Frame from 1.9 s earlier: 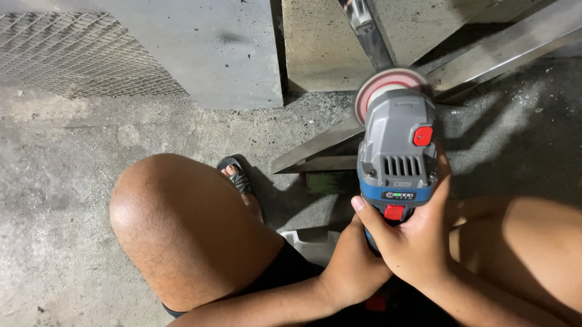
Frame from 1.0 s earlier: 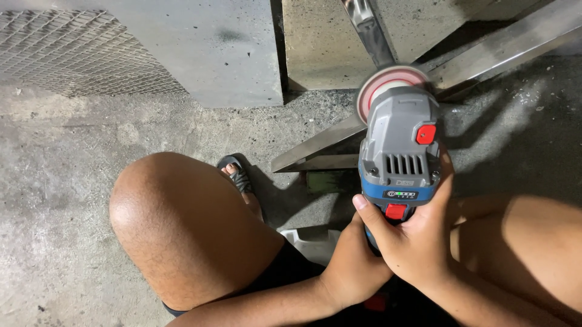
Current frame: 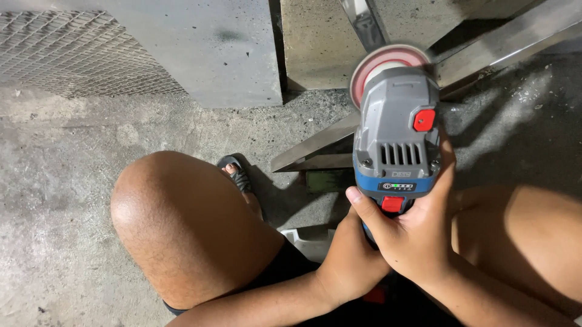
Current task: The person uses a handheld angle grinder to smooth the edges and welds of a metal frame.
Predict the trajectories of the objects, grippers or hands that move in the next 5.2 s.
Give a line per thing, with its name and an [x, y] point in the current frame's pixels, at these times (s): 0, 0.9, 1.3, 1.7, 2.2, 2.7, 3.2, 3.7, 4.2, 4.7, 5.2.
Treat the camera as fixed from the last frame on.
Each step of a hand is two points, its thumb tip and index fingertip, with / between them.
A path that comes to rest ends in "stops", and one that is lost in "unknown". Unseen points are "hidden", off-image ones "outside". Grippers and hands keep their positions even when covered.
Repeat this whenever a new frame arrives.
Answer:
blue and gray angle grinder: [395, 155] [392, 153] [391, 152] [384, 150] [380, 146] [383, 150] [387, 154] [388, 153] [389, 150] [386, 152] [390, 155]
right hand: [358, 194]/[427, 127] [355, 193]/[422, 125] [352, 194]/[422, 123] [347, 193]/[416, 120] [344, 191]/[416, 114] [348, 194]/[416, 121] [353, 198]/[416, 128] [352, 196]/[419, 124] [351, 193]/[420, 120] [351, 194]/[421, 122] [356, 197]/[421, 127]

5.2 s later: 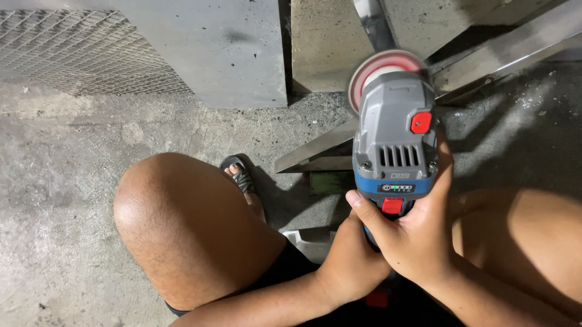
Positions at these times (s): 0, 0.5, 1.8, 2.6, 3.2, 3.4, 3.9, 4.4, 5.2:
blue and gray angle grinder: [394, 157] [400, 166] [400, 165] [391, 160] [383, 153] stops
left hand: [398, 249]/[392, 206] [401, 254]/[384, 206] [409, 254]/[395, 214] [404, 247]/[387, 206] [401, 242]/[383, 202] stops
right hand: [359, 198]/[425, 130] [394, 200]/[408, 155] [392, 187]/[416, 133] [389, 181]/[406, 122] [381, 175]/[397, 118] [381, 174]/[392, 117] [384, 177]/[400, 121] [384, 175]/[400, 122] [382, 177]/[394, 119]

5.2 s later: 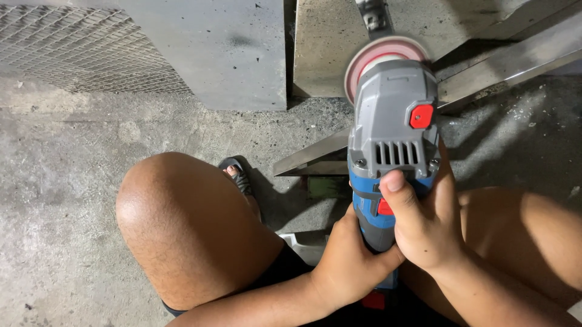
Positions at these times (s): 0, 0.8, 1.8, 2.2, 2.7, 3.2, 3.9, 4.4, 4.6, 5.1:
blue and gray angle grinder: [391, 158] [405, 163] [399, 160] [402, 160] [399, 160] [400, 162] [396, 158] [398, 160] [394, 159] [391, 156]
left hand: [404, 247]/[389, 206] [410, 257]/[399, 216] [411, 256]/[411, 202] [411, 255]/[409, 204] [410, 256]/[409, 206] [411, 256]/[409, 208] [409, 253]/[405, 204] [410, 255]/[406, 209] [408, 255]/[403, 204] [403, 252]/[400, 203]
right hand: [392, 180]/[405, 125] [403, 185]/[412, 132] [397, 184]/[419, 130] [401, 183]/[422, 124] [399, 180]/[409, 124] [400, 181]/[414, 129] [396, 180]/[409, 122] [398, 181]/[408, 124] [394, 179]/[403, 124] [389, 176]/[400, 117]

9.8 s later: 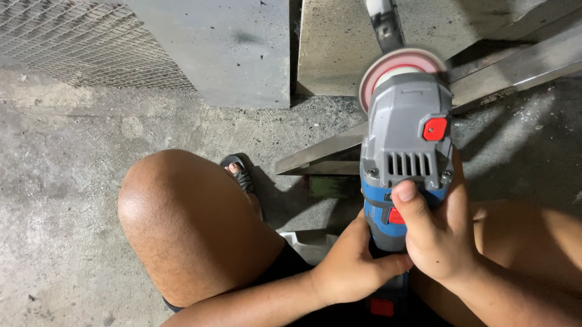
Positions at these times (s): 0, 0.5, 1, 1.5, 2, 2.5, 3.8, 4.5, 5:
right hand: [404, 189]/[415, 139] [405, 187]/[419, 131] [403, 189]/[414, 137] [403, 190]/[418, 136] [408, 184]/[424, 130] [403, 184]/[416, 127] [398, 184]/[406, 137] stops

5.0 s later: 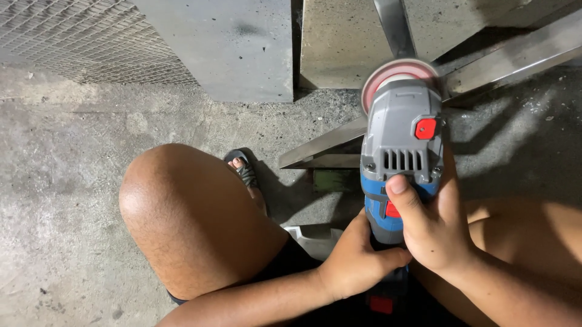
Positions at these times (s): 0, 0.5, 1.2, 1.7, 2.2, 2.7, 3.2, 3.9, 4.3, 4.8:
blue and gray angle grinder: [399, 163] [400, 162] [401, 163] [411, 163] [416, 151] [418, 151] [420, 146] stops
left hand: [404, 257]/[402, 218] [408, 257]/[402, 215] [409, 256]/[404, 215] [407, 250]/[394, 204] [371, 224]/[363, 187] [366, 219]/[363, 187] [366, 219]/[363, 190] [368, 212]/[362, 182] stops
right hand: [395, 181]/[409, 129] [397, 181]/[411, 126] [402, 178]/[405, 132] [393, 184]/[403, 146] [377, 169]/[396, 134] [380, 168]/[391, 134] [382, 163]/[425, 126] [377, 165]/[427, 127] [384, 161]/[425, 124] [388, 159]/[420, 123]

